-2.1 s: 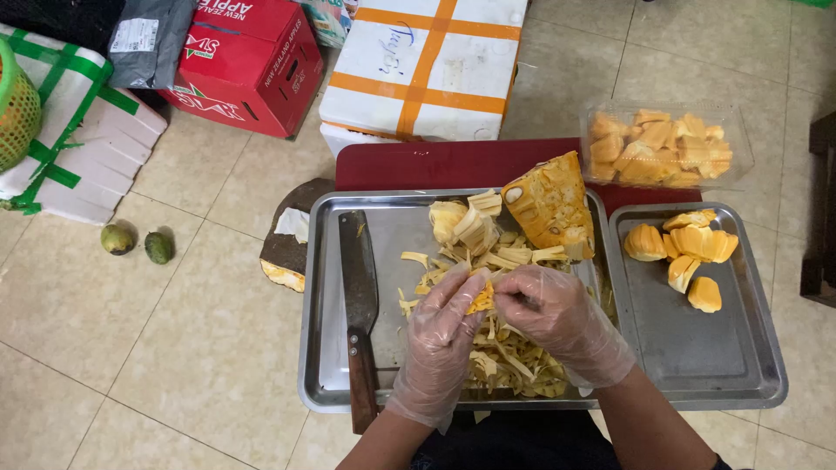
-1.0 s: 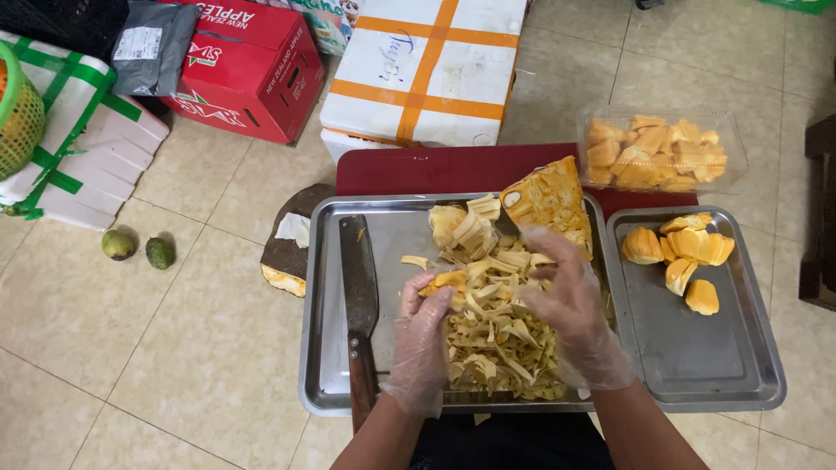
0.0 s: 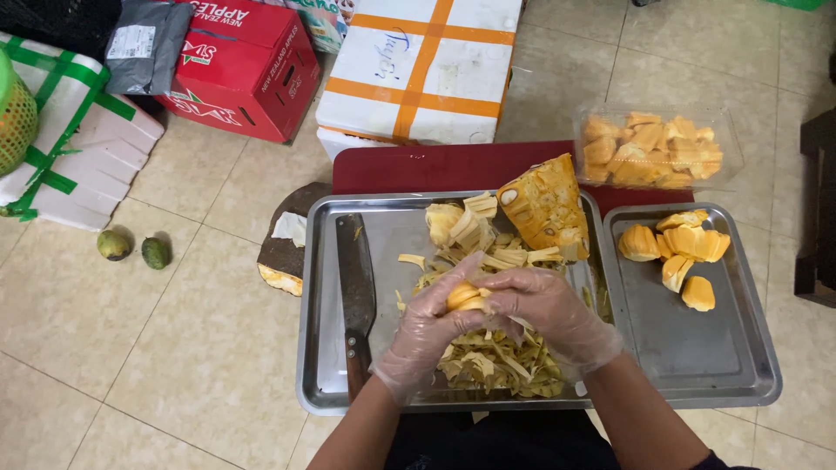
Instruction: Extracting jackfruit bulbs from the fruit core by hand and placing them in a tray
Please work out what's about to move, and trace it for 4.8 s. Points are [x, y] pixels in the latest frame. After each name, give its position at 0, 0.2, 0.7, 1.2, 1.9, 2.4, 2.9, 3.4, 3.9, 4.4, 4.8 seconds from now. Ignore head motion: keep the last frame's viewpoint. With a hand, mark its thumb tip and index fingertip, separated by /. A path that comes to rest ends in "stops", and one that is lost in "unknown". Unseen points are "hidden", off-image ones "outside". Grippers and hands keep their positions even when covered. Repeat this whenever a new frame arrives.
yellow-orange jackfruit bulb: [465, 298] [467, 297] [456, 284] [458, 294] [462, 299] [463, 302] [465, 301] [472, 305] stops
left hand: [483, 321]/[470, 260] [470, 302]/[465, 256] [437, 278]/[440, 253] [452, 279]/[442, 284] [460, 283]/[450, 285] [466, 280]/[457, 287] [466, 276]/[457, 284] [476, 280]/[469, 288] [477, 286]/[473, 291] [482, 288]/[473, 294] [480, 283]/[476, 287]
right hand: [483, 303]/[477, 284] [501, 280]/[491, 270] [485, 293]/[489, 267] [471, 304]/[468, 294] [481, 300]/[487, 299] [479, 313]/[484, 306] [488, 309]/[497, 308] [488, 310]/[499, 314] [487, 314]/[492, 312] [494, 317]/[516, 318] [491, 312]/[512, 318]

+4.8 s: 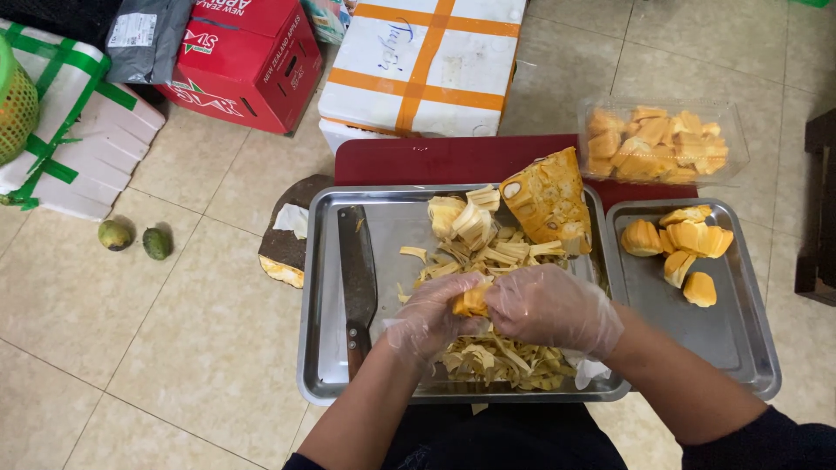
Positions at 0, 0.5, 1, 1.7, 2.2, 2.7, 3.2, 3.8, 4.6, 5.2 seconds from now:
yellow-orange jackfruit bulb: [473, 300] [474, 296] [480, 305] [453, 275] [437, 265] [445, 274] [461, 293] [460, 292] [445, 288] [425, 276]
left hand: [479, 277]/[476, 281] [474, 276]/[466, 280] [474, 290]/[475, 283] [437, 260]/[462, 237] [419, 261]/[449, 249] [436, 277]/[439, 241] [458, 300]/[455, 244] [470, 315]/[434, 232] [434, 293]/[402, 236] [411, 272]/[407, 238]
right hand: [490, 306]/[510, 311] [500, 283]/[507, 295] [509, 270]/[513, 271] [510, 285]/[484, 259] [514, 265]/[502, 277] [517, 278]/[508, 294] [485, 288]/[491, 287] [479, 296]/[482, 292] [486, 300]/[488, 292] [486, 295]/[489, 291]

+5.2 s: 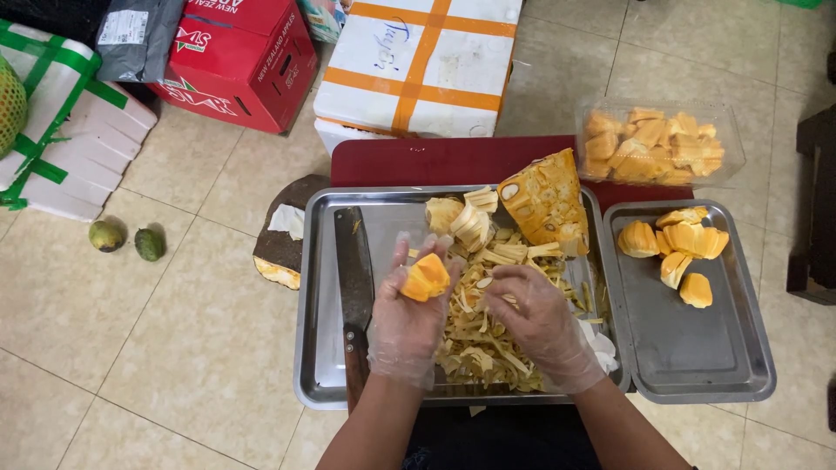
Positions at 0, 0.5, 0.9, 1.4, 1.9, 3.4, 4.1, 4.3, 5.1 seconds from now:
yellow-orange jackfruit bulb: [425, 278] [495, 289] [692, 285] [701, 275] stops
jackfruit bulb with pale fibres: [469, 225] [469, 225] [469, 225] [469, 225] [468, 222] [460, 303] [446, 292] [450, 292] [456, 290]
left hand: [410, 274]/[406, 239] [466, 275]/[476, 252] [453, 278]/[455, 258] [421, 278]/[427, 265] [413, 281]/[420, 274] [452, 293]/[465, 274] [421, 280]/[448, 262] [429, 275]/[460, 267] [431, 265]/[461, 271]
right hand: [486, 297]/[489, 293] [499, 303]/[498, 285] [680, 282]/[694, 280] [698, 250]/[707, 245] [439, 250]/[452, 209] [478, 303]/[478, 292] [516, 271]/[509, 266] [519, 267]/[518, 261] [480, 291]/[478, 282]

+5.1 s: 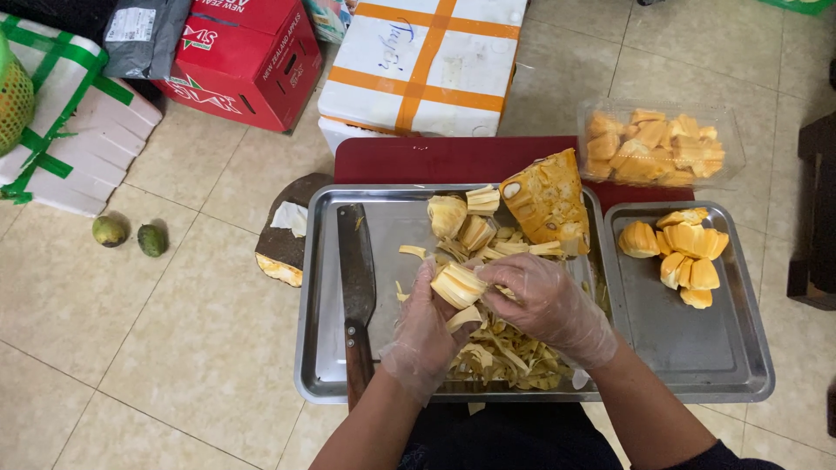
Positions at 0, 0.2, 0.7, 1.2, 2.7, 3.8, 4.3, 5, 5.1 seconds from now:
jackfruit bulb with pale fibres: [458, 286] [458, 287] [459, 289] [463, 288] [471, 296] [474, 281] [471, 285] [476, 288] [477, 289]
left hand: [434, 261]/[464, 268] [434, 261]/[465, 271] [436, 262]/[464, 273] [446, 258]/[462, 276] [455, 273]/[471, 275] [478, 292]/[481, 252] [496, 311]/[476, 265] [493, 308]/[481, 257] [491, 307]/[481, 255]
right hand: [483, 287]/[481, 278] [485, 288]/[485, 284] [485, 287]/[484, 287] [482, 286]/[484, 283] [497, 279]/[488, 273] [546, 239]/[548, 234] [483, 285]/[487, 281] [492, 290]/[496, 291] [493, 290]/[497, 290]

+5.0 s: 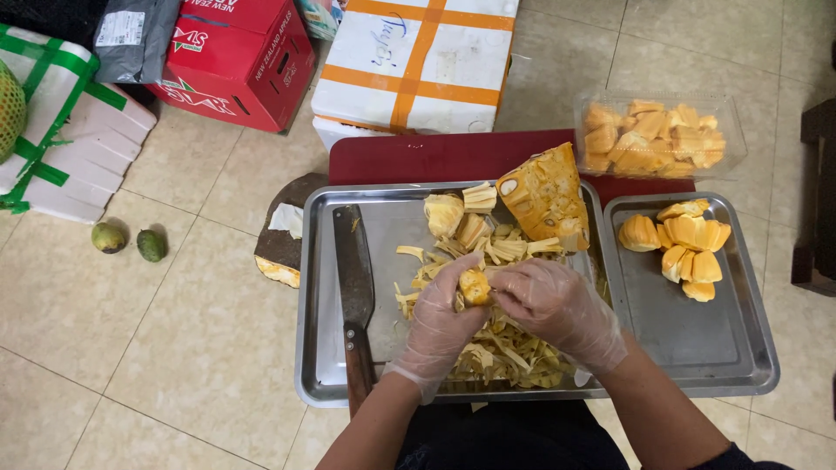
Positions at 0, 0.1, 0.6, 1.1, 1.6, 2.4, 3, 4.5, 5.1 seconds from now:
left hand: [492, 308]/[479, 256] [490, 306]/[478, 254] [497, 309]/[476, 260] [477, 305]/[476, 253] [496, 304]/[473, 246] [491, 307]/[464, 256] [488, 308]/[459, 257] [491, 299]/[472, 258] [481, 307]/[467, 248]
right hand: [491, 289]/[495, 290] [492, 289]/[495, 289] [513, 270]/[512, 272] [517, 263]/[519, 262] [485, 291]/[490, 279] [490, 289]/[487, 291] [488, 293]/[490, 292] [525, 267]/[523, 265] [509, 281]/[504, 287]

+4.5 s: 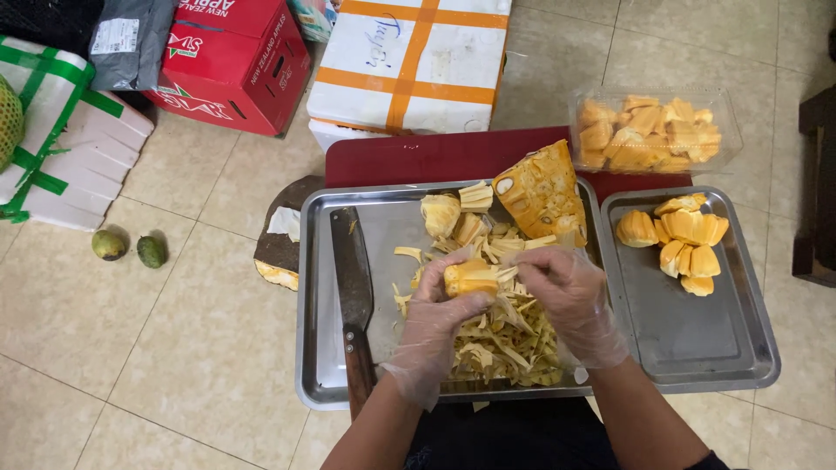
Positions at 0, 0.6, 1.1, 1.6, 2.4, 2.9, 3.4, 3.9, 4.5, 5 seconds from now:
jackfruit bulb with pale fibres: [472, 279] [461, 276] [476, 284] [471, 297] [474, 296] [458, 280] [447, 275] [456, 278] [464, 277] [469, 280]
left hand: [487, 298]/[467, 257] [477, 305]/[462, 248] [490, 303]/[463, 241] [490, 307]/[482, 276] [487, 318]/[472, 282] [456, 286]/[453, 254] [438, 273]/[436, 253] [457, 281]/[444, 257] [477, 286]/[452, 260] [487, 282]/[461, 269]
right hand: [521, 264]/[519, 263] [505, 279]/[500, 285] [502, 284]/[500, 277] [499, 289]/[495, 295] [505, 298]/[505, 296] [510, 286]/[516, 282] [498, 282]/[507, 292] [473, 284]/[480, 287] [488, 289]/[488, 290] [488, 290]/[507, 306]

